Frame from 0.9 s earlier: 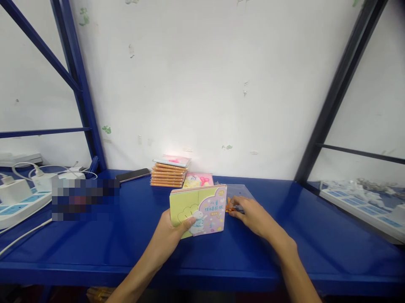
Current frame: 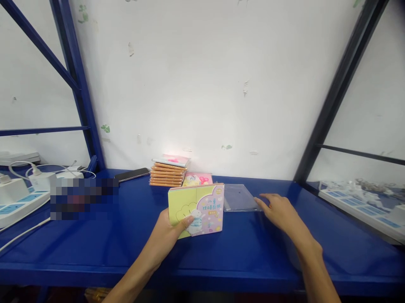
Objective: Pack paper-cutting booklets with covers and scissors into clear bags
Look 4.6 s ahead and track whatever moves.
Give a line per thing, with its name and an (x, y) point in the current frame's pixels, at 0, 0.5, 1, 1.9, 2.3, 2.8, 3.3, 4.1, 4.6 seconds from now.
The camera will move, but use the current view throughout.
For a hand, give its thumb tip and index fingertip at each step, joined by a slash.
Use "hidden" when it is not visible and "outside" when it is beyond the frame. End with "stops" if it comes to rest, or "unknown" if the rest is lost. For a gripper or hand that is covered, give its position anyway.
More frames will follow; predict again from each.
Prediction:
yellow paper-cutting booklet: (192, 208) (188, 209) (170, 198) (166, 197) (173, 201) (173, 203) (172, 193) (172, 187) (194, 183)
lilac illustrated card cover: (208, 212) (203, 208) (190, 192) (185, 190) (192, 199) (191, 207) (191, 197) (191, 205) (190, 207)
orange scissors: (246, 204) (258, 203) (283, 201) stops
clear plastic bag: (239, 198) (237, 194) (218, 183) (223, 193) (232, 200) (238, 198) (230, 190) (211, 215) (198, 230)
left hand: (198, 213)/(194, 200) (194, 209)/(188, 196) (176, 197)/(166, 184) (169, 198)/(168, 186) (175, 202)/(173, 188) (176, 206)/(176, 197) (178, 204)/(171, 189) (165, 192)/(124, 167) (181, 205)/(178, 195)
right hand: (258, 201)/(259, 199) (259, 202)/(260, 209) (239, 202)/(241, 212) (247, 202)/(250, 176) (245, 191)/(240, 183) (250, 186)/(244, 178) (237, 194)/(259, 163) (205, 208)/(198, 206) (211, 203)/(202, 192)

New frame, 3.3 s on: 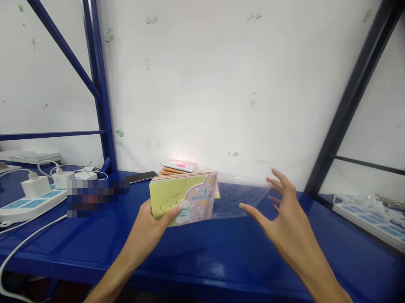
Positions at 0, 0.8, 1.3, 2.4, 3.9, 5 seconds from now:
yellow paper-cutting booklet: (182, 197) (185, 191) (205, 189) (205, 222) stops
lilac illustrated card cover: (199, 202) (202, 210) (200, 212) (198, 234) (205, 238) (198, 240)
orange scissors: (293, 212) (293, 212) (293, 212) (272, 216) (225, 216) (214, 241)
clear plastic bag: (239, 198) (221, 222) (209, 235) (204, 226) (206, 227) (206, 228)
left hand: (188, 208)/(181, 194) (176, 196)/(140, 170) (190, 209)/(188, 200) (189, 205)/(187, 204) (192, 212)/(192, 202) (192, 210)/(187, 207)
right hand: (245, 202)/(268, 172) (214, 214)/(207, 211) (220, 209)/(211, 198) (271, 224)/(266, 219) (230, 219)/(219, 206) (230, 210)/(225, 204)

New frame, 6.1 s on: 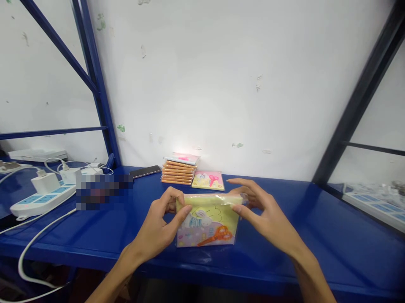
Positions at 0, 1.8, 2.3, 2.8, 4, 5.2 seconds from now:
yellow paper-cutting booklet: (209, 216) (211, 173) stops
lilac illustrated card cover: (199, 232) (206, 178) (203, 176) stops
orange scissors: (216, 235) (214, 177) (211, 174) stops
clear plastic bag: (208, 221) (210, 175) stops
pink booklet with rabbit cover: (182, 158) (182, 158) (182, 158) (182, 158) (199, 174) (210, 206)
pink scissors: (184, 158) (184, 158) (184, 158) (184, 158) (200, 173) (220, 201)
clear plastic bag: (182, 158) (182, 158) (182, 158) (182, 158) (199, 171) (215, 201)
left hand: (188, 205)/(180, 209) (177, 202)/(182, 203) unknown
right hand: (232, 202)/(227, 183) (218, 167)/(218, 171) (219, 164)/(220, 167) (216, 156)/(218, 164) (208, 162)/(206, 164) (223, 198)/(221, 200)

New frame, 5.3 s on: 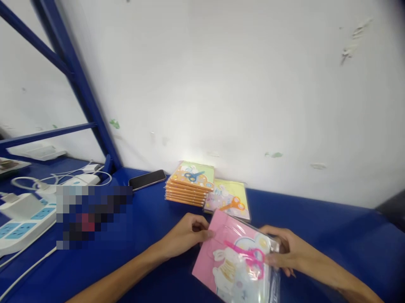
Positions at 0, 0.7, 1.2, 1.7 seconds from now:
pink booklet with rabbit cover: (231, 259) (224, 255) (225, 257) (226, 251)
pink scissors: (247, 258) (239, 246) (240, 247) (267, 238)
clear plastic bag: (247, 263) (312, 254) (303, 244) (312, 235)
left hand: (219, 235)/(210, 238) (214, 229)/(204, 232) (212, 226)/(202, 236) (216, 227)/(206, 224)
right hand: (261, 258)/(251, 244) (316, 230)/(302, 219) (285, 218)/(280, 216) (265, 244)/(270, 241)

